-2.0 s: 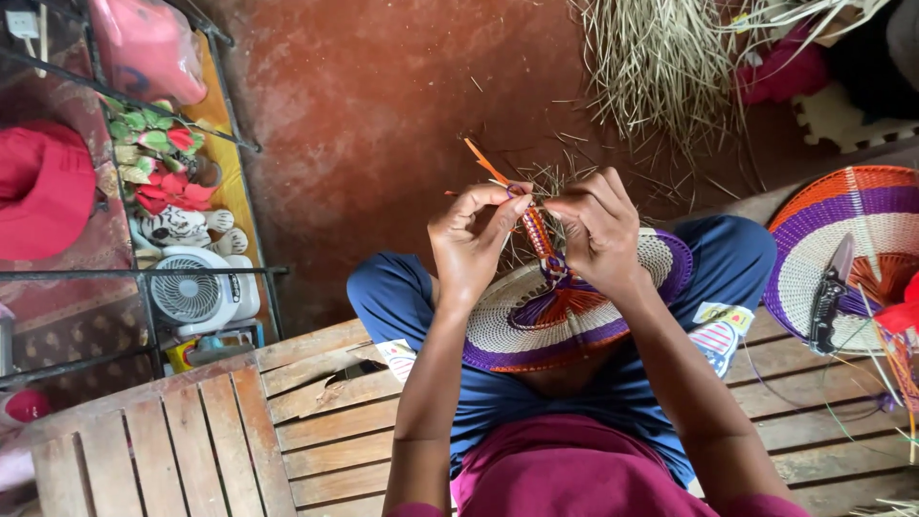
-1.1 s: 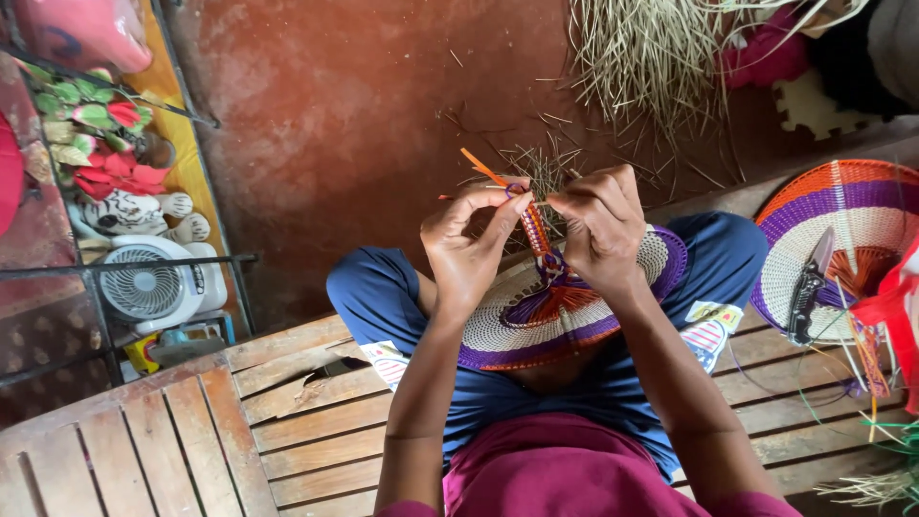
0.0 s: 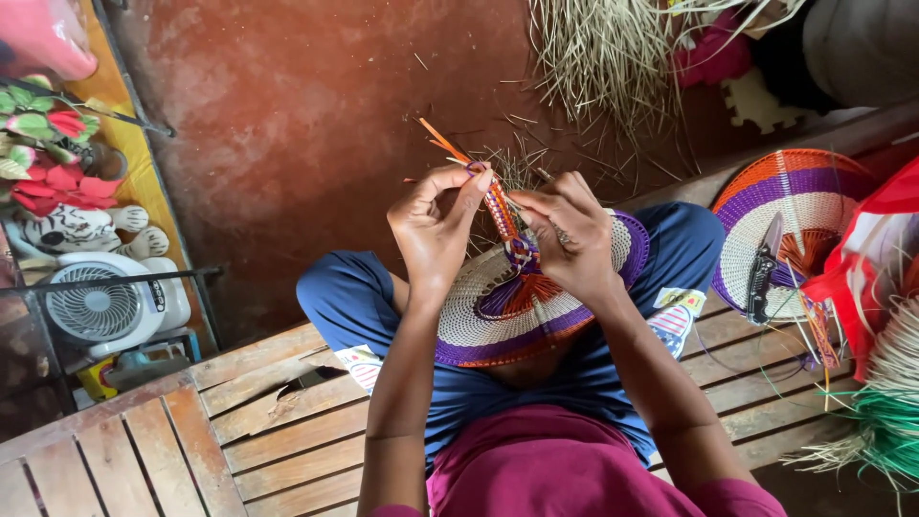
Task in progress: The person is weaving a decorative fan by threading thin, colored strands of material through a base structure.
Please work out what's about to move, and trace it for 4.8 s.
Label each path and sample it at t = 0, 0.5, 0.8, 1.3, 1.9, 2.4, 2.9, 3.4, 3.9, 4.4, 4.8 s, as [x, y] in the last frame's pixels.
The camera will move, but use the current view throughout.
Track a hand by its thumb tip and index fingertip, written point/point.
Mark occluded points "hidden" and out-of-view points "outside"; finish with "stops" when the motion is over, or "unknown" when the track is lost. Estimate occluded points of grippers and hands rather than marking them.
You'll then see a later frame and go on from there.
purple, white and orange woven fan: [531, 287] [529, 294] [533, 285] [545, 281] [550, 286] [555, 286] [564, 281] [568, 289] [563, 294] [555, 286] [548, 274]
small pale weaving stick: [510, 201] [504, 199] [508, 199] [515, 199] [524, 199] [528, 204] [560, 186] hidden hidden hidden hidden
left hand: [491, 176]/[485, 180] [487, 185]/[481, 187] [486, 180]/[480, 182] [497, 184]/[488, 187] [502, 180]/[493, 183] [521, 186]/[512, 186] [517, 182]/[509, 183] [531, 187]/[519, 189] [541, 201]/[530, 200] [534, 194]/[528, 187] [516, 183]/[490, 145]
right hand: [525, 206]/[511, 199] [528, 206]/[503, 195] [531, 183]/[499, 186] [540, 171]/[505, 183] [542, 196]/[525, 198] [540, 204]/[529, 203] [560, 210]/[564, 173] [592, 222]/[617, 173] [527, 230]/[538, 203] [554, 221]/[557, 228] [541, 223]/[544, 233]

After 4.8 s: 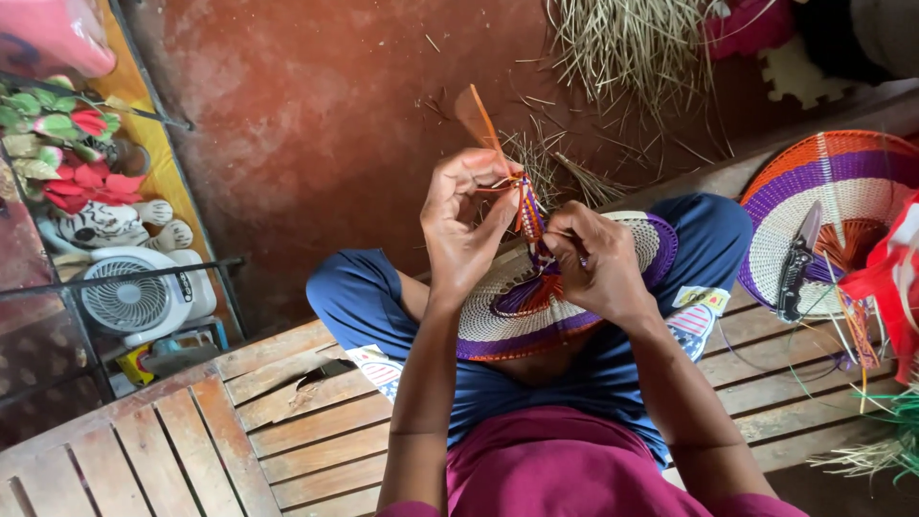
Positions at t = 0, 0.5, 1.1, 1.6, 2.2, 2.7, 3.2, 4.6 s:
purple, white and orange woven fan: [553, 286] [560, 306] [580, 325] [556, 312] [575, 319] [566, 321] [576, 323] [574, 327]
left hand: [518, 190]/[489, 152] [540, 219]/[517, 169] [591, 238]/[582, 182] [548, 212]/[561, 184] [565, 203]/[570, 192] [553, 212]/[550, 201] [557, 216]/[559, 203] [559, 222]/[571, 207]
right hand: [548, 229]/[550, 240] [546, 247]/[552, 249] [581, 270]/[605, 288] [583, 266]/[596, 283] [606, 234]/[586, 213] [575, 237]/[563, 221] [572, 229]/[568, 227] [576, 224]/[578, 228]

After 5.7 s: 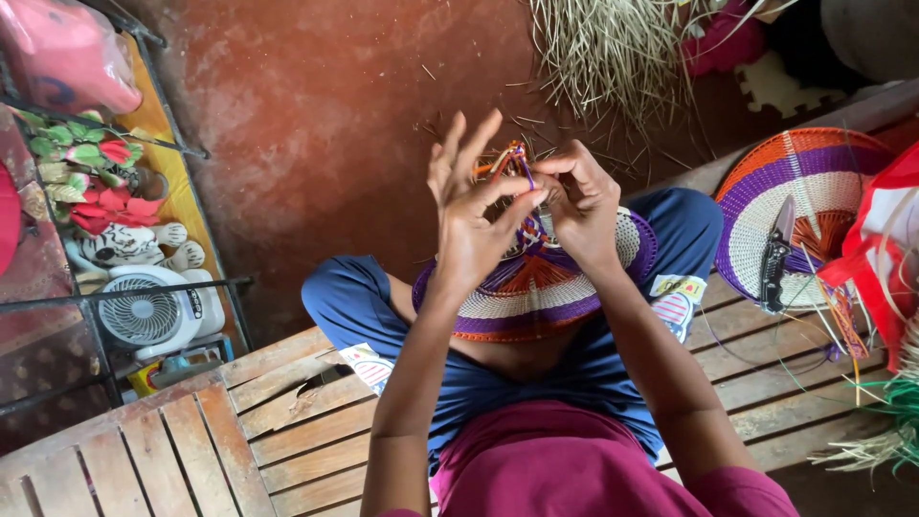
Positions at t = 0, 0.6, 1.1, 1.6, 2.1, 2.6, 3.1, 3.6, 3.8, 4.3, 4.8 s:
purple, white and orange woven fan: [534, 273] [542, 276] [546, 275] [544, 275] [540, 276] [535, 275] [521, 264] [496, 305] [497, 319] [475, 325] [520, 316]
small pale weaving stick: hidden [537, 177] [541, 182] [568, 175] [563, 177] [557, 178] [612, 191] [643, 198] [644, 207] [634, 211] [631, 212]
left hand: [543, 191]/[535, 193] [533, 163]/[518, 169] [530, 164]/[521, 167] [528, 167]/[524, 161] [539, 171]/[534, 169] [540, 176]/[537, 162] [480, 155]/[462, 145] [419, 196]/[391, 183] [430, 216]/[412, 196] [378, 250]/[361, 244] [465, 222]/[448, 202]
right hand: [537, 175]/[535, 176] [546, 176]/[542, 180] [550, 184]/[547, 188] [569, 185]/[565, 168] [547, 201]/[549, 201] [575, 205]/[568, 190] [597, 205]/[576, 187] [646, 211]/[640, 199] [645, 221]/[639, 207] [635, 223]/[628, 214] [629, 224]/[625, 206]

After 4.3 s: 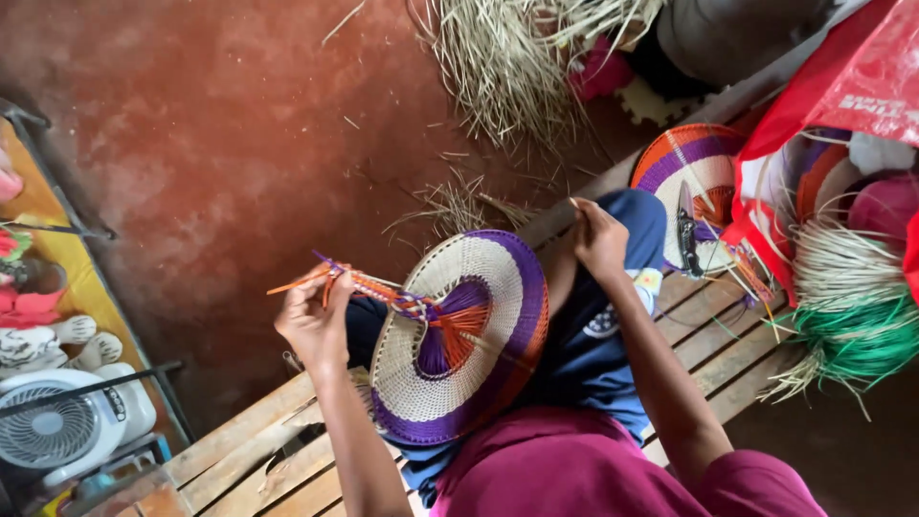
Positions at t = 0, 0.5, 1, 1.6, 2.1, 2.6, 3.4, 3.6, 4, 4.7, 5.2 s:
purple, white and orange woven fan: [457, 332] [504, 305] [484, 335] [493, 308] [514, 290] [535, 265] [541, 239] [542, 237] [528, 238] [562, 229] [562, 235]
small pale weaving stick: [573, 203] [570, 205] [598, 206] [622, 201] [607, 189] [602, 182] [639, 137] [613, 139] [550, 142] [559, 150] [555, 158]
left hand: [348, 276]/[328, 273] [436, 227]/[417, 210] [403, 272]/[383, 259] [407, 237]/[387, 237] [416, 206]/[398, 195] [472, 174]/[456, 161] [490, 160]/[476, 136] [503, 158]/[490, 131] [504, 133]/[501, 117] [550, 131]/[551, 112] [543, 144]/[550, 119]
right hand: [576, 213]/[569, 206] [571, 215]/[564, 201] [602, 216]/[592, 204] [625, 212]/[621, 201] [608, 200]/[607, 190] [603, 193]/[602, 182] [633, 143]/[629, 141] [620, 143]/[613, 140] [560, 147]/[552, 137] [561, 160]/[555, 147] [560, 165]/[555, 155]

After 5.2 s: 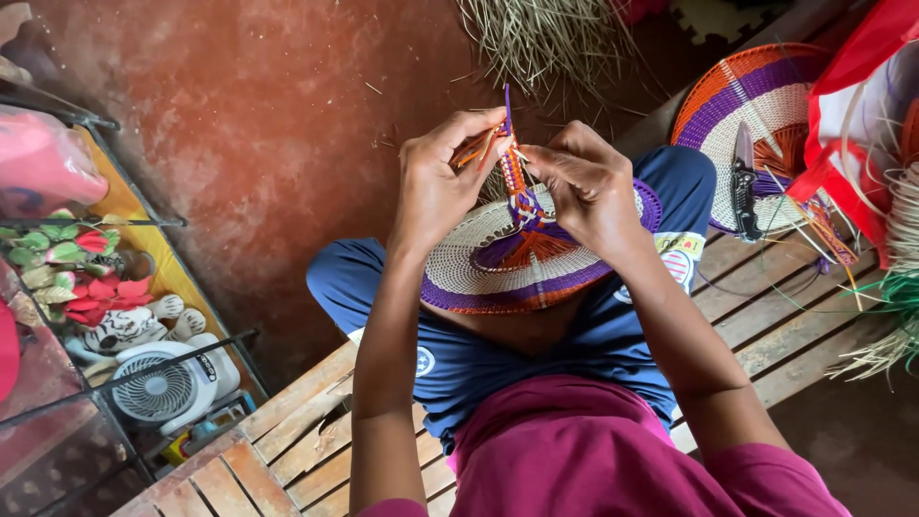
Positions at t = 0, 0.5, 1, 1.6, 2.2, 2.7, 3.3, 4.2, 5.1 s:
purple, white and orange woven fan: [531, 246] [534, 253] [536, 251] [538, 241] [542, 241] [550, 236] stops
small pale weaving stick: [523, 155] [518, 159] hidden hidden [510, 136] [515, 134] [529, 136] [551, 129] [553, 130]
left hand: [505, 142]/[506, 114] [505, 145]/[501, 119] [506, 150]/[499, 124] [514, 137]/[497, 144] [498, 124]/[492, 122] [503, 124]/[501, 124] [508, 131]/[503, 135] [504, 119]/[502, 128] [505, 127]/[500, 123]
right hand: [530, 163]/[522, 152] [526, 165]/[516, 163] [518, 156]/[516, 161] [511, 132]/[508, 137] [515, 132]/[510, 137] [518, 128]/[513, 134] [535, 134]/[535, 142] [552, 130]/[556, 139] [553, 133]/[556, 138]

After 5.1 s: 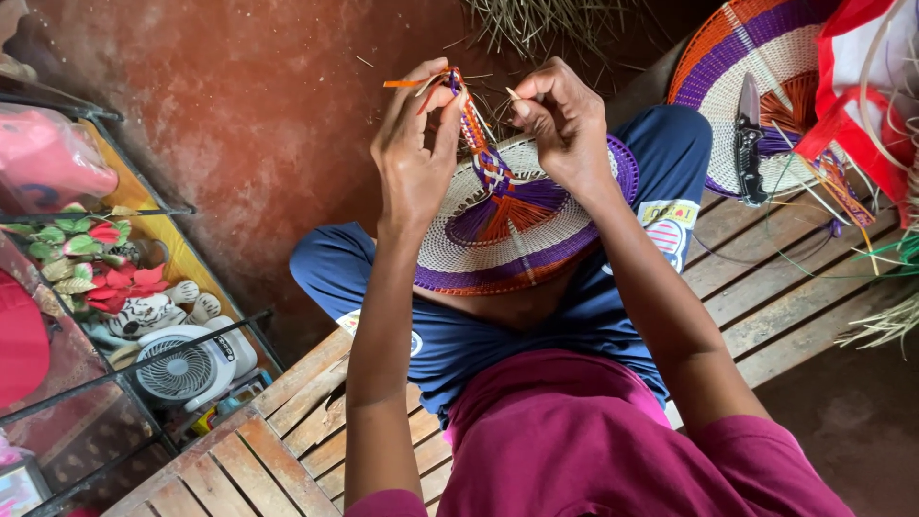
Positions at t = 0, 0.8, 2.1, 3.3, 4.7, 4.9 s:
purple, white and orange woven fan: [517, 211] [521, 210] [509, 215] [412, 287] [397, 288] [396, 284]
small pale weaving stick: [513, 95] [517, 95] [479, 103] hidden hidden hidden
left hand: [457, 95]/[451, 91] [457, 94]/[453, 90] [474, 101]/[460, 75] [352, 203]/[348, 195] [357, 214]/[347, 204] [355, 210]/[346, 204]
right hand: [513, 98]/[516, 104] [519, 97]/[520, 108] [472, 113]/[481, 102] [386, 216]/[367, 201] [376, 210]/[373, 211] [373, 211]/[369, 209]

